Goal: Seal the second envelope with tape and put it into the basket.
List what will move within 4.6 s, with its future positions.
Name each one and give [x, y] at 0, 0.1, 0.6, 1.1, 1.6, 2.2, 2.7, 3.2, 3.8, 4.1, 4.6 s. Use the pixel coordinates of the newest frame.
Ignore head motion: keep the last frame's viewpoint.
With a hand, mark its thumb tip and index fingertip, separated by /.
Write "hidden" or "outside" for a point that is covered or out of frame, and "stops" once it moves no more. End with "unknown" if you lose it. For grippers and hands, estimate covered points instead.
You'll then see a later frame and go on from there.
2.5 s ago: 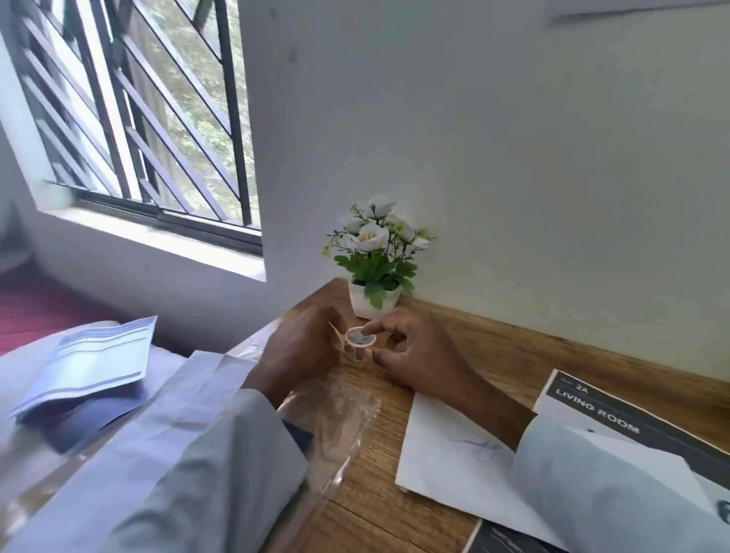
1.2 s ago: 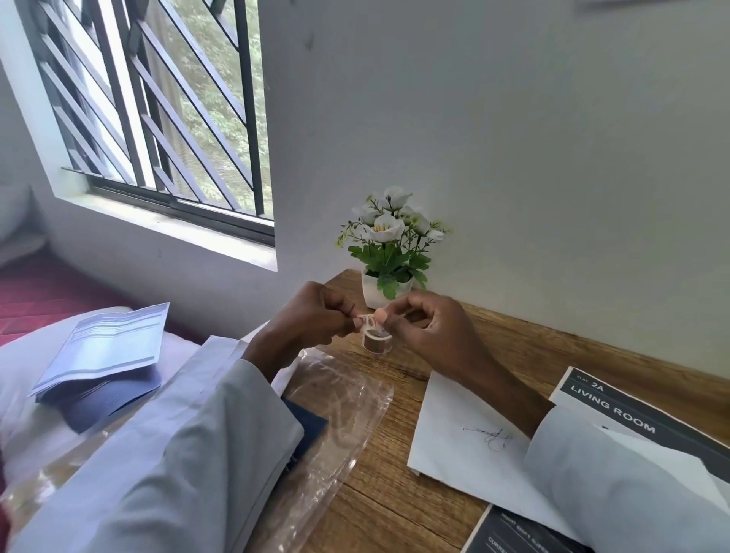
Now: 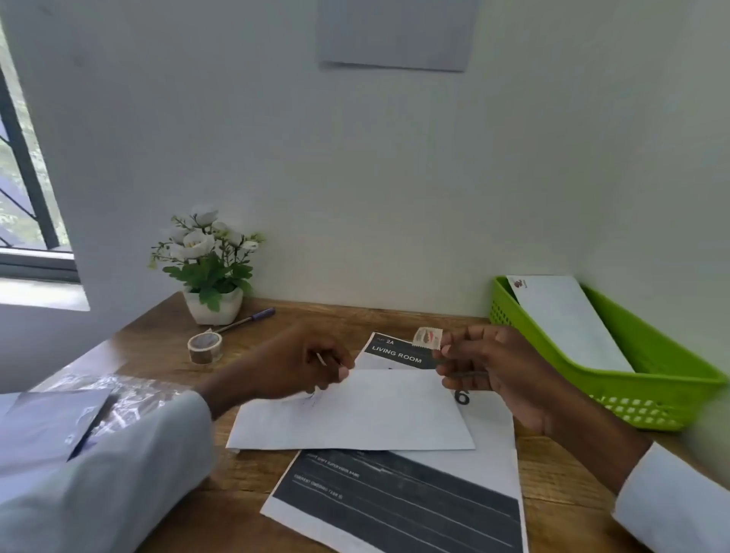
small piece of patterned tape: [428, 337] [432, 347] [427, 359] [429, 358] [419, 347] [447, 362] [434, 377] [433, 379] [434, 379] [432, 386] [428, 364]
white envelope with pen scribble: [354, 413] [354, 413] [354, 413] [354, 413] [354, 413] [340, 418] stops
left hand: [344, 371]/[351, 368] [367, 374]/[374, 369] [416, 351]/[413, 355] [423, 350]/[418, 357] [412, 344]/[416, 349] [429, 390]/[426, 365] [431, 392]/[422, 359] [431, 393]/[427, 369] [439, 383]/[428, 373] [435, 383]/[426, 365] [416, 377]/[418, 360]
right hand: [446, 353]/[439, 352] [450, 362]/[444, 361] [448, 377]/[437, 370] [431, 373]/[430, 367] [424, 372]/[428, 356] [452, 354]/[449, 361] [441, 366]/[437, 372] [433, 372]/[433, 376] [430, 386]/[443, 372] [425, 376]/[445, 367] [419, 380]/[445, 373]

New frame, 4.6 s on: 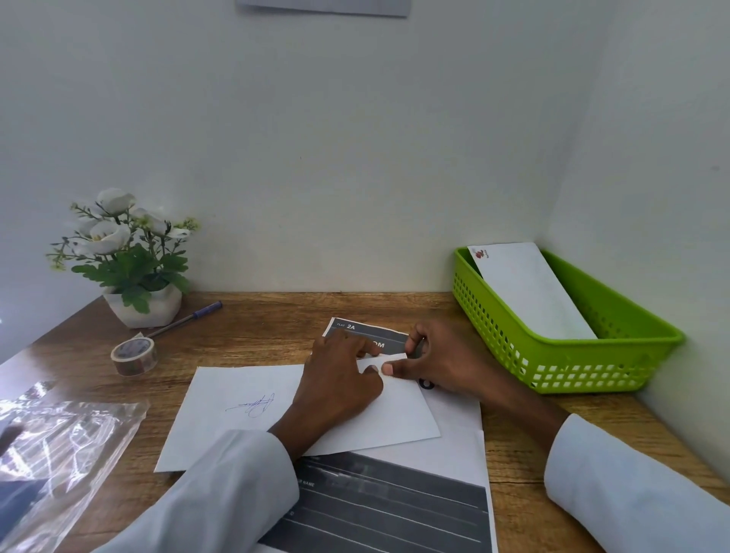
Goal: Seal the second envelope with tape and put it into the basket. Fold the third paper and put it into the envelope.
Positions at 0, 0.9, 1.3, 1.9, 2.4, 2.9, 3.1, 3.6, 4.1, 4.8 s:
small piece of patterned tape: [389, 349] [378, 307] [332, 154] [479, 108] [486, 243] [484, 256] stops
white envelope with pen scribble: [300, 410] [302, 385] [312, 285] [545, 200] [540, 294] [531, 292] stops
printed WS 16 paper sheet: [382, 456] [382, 456] [382, 456] [382, 456] [382, 456] [382, 456] [382, 456] [358, 461] [333, 459] [324, 381]
left hand: [377, 364]/[379, 345] [362, 301]/[358, 303] [309, 162]/[314, 167] [487, 166]/[470, 177] [492, 280]/[486, 267] [496, 259]/[482, 262] [445, 297]/[427, 301] [355, 383]/[315, 345] [304, 372]/[266, 323] [253, 329]/[263, 314]
right hand: [380, 368]/[407, 356] [382, 320]/[384, 335] [359, 300]/[352, 288] [576, 176]/[579, 167] [580, 270]/[585, 268] [560, 258]/[568, 251] [471, 271]/[470, 275] [391, 384]/[412, 361] [352, 378]/[373, 359] [384, 339]/[378, 327]

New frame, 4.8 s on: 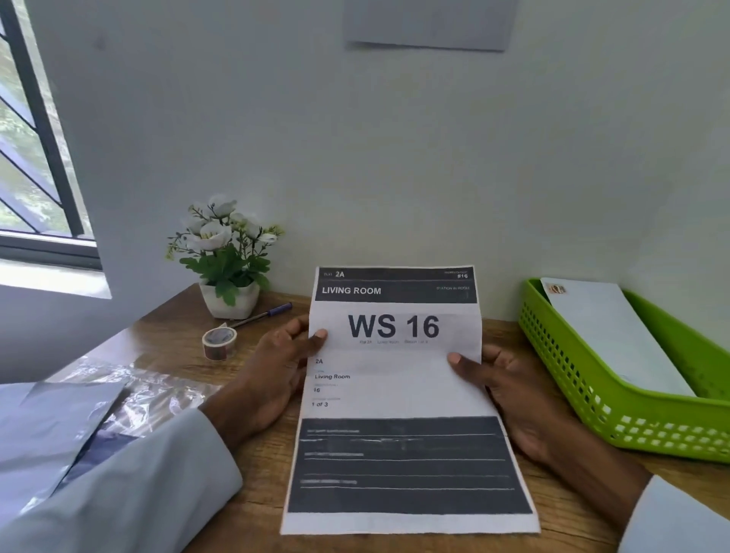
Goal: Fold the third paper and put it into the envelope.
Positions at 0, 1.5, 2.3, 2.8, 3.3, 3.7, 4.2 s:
printed WS 16 paper sheet: [401, 393] [399, 376] [397, 357] [399, 386] [400, 392] [420, 404] [420, 404]
plain white envelope: [43, 436] [43, 436] [43, 436] [43, 436] [43, 436] [43, 436] [4, 527]
left hand: [328, 334]/[336, 320] [358, 354]/[359, 341] [349, 332]/[342, 329] [344, 367]/[343, 339] [355, 375]/[365, 360] [265, 337]/[278, 323] [22, 409]/outside
right hand: [450, 361]/[444, 349] [449, 367]/[450, 355] [454, 348]/[458, 340] [447, 378]/[455, 354] [423, 384]/[415, 366] [280, 354]/[255, 337] [85, 411]/[105, 400]

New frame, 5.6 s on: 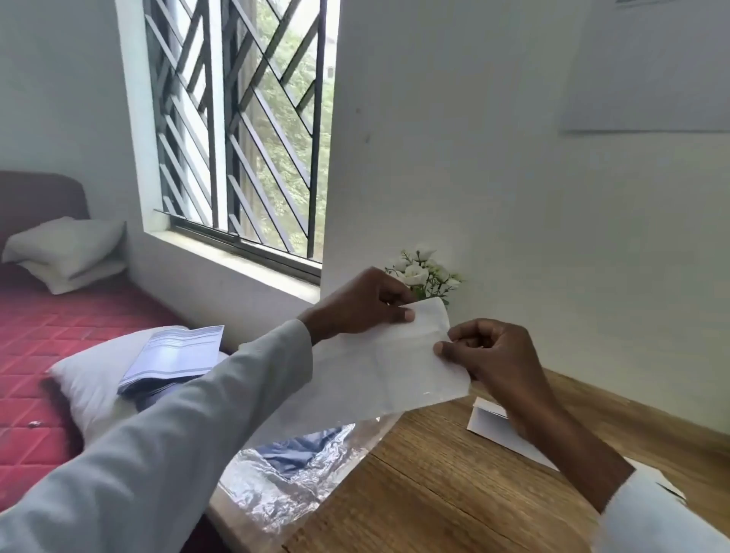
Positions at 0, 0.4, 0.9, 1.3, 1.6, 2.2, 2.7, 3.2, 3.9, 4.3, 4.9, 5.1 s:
printed WS 16 paper sheet: [547, 447] [547, 447] [547, 447] [547, 447] [547, 447] [547, 447] [546, 456] [571, 480] [663, 392] [650, 424] [641, 474] [632, 469]
plain white envelope: [365, 371] [436, 381] [485, 398] [507, 386] [512, 387] [500, 382] [482, 368] [484, 370] [459, 340] [460, 347] [487, 383] [482, 379]
left hand: [410, 317]/[410, 317] [499, 329]/[500, 334] [566, 376]/[561, 340] [539, 448]/[543, 325] [533, 444]/[554, 339] [516, 438]/[532, 350] [510, 417]/[514, 340] [506, 422]/[519, 345] [483, 389]/[488, 305] [487, 395]/[498, 311] [505, 439]/[548, 363] [500, 434]/[541, 359]
right hand: [437, 344]/[444, 340] [517, 367]/[523, 370] [576, 384]/[560, 378] [602, 378]/[581, 368] [607, 381]/[572, 371] [603, 397]/[568, 381] [556, 443]/[564, 418] [561, 469]/[564, 427] [668, 376]/[658, 360] [645, 402]/[623, 376] [610, 418]/[592, 355] [641, 428]/[627, 412]

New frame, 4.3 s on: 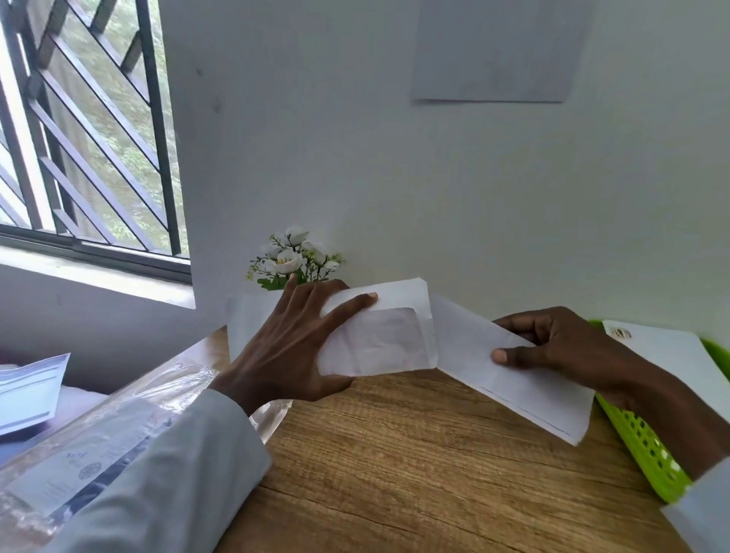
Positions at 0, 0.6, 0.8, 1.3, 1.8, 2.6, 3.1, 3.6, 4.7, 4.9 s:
printed WS 16 paper sheet: [508, 367] [510, 412] [502, 410] [498, 399] [492, 370] hidden hidden hidden hidden hidden
plain white envelope: [334, 334] [366, 366] [361, 362] [364, 363] [371, 366] [369, 327] [437, 291] [434, 324] [427, 333] [424, 339]
left hand: [364, 379]/[366, 290] [386, 418]/[416, 334] [381, 415]/[410, 331] [388, 414]/[416, 332] [394, 418]/[420, 334] [410, 372]/[402, 285] [418, 317]/[376, 239] [405, 303]/[400, 300] [416, 320]/[417, 311] [420, 325]/[419, 319]
right hand: [495, 355]/[478, 334] [471, 375]/[454, 318] [494, 379]/[484, 367] [491, 367]/[488, 358] [486, 364]/[481, 359] [481, 311]/[460, 314] [468, 299]/[485, 319] [470, 310]/[462, 293] [444, 324]/[436, 310] [436, 328]/[428, 320]

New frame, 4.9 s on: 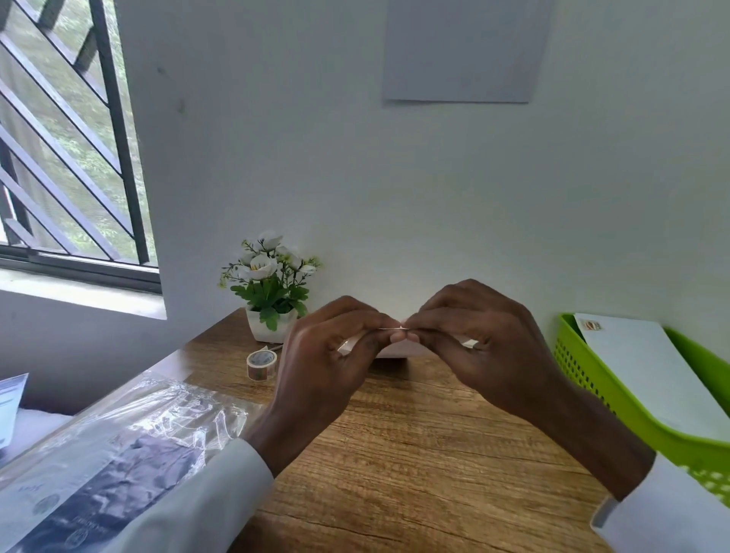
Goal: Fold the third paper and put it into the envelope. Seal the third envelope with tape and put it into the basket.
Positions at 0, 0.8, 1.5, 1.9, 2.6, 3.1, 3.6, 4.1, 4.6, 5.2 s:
plain white envelope: [401, 342] [431, 327] [492, 413] [496, 404] [469, 428] [425, 426] [419, 441] [406, 445] stops
left hand: [397, 328]/[396, 322] [372, 310]/[373, 310] [401, 371]/[398, 363] [401, 381]/[399, 369] [359, 430]/[362, 420] [338, 388]/[338, 373] [387, 432]/[375, 382] [362, 387]/[364, 358] [286, 352]/[280, 349] [268, 371]/[274, 352]
right hand: [413, 331]/[405, 323] [461, 276]/[460, 284] [391, 351]/[396, 354] [403, 332]/[405, 335] [443, 387]/[450, 376] [464, 400]/[442, 382] [466, 450]/[458, 410] [436, 432]/[426, 375] [292, 364]/[286, 352] [302, 368]/[292, 355]

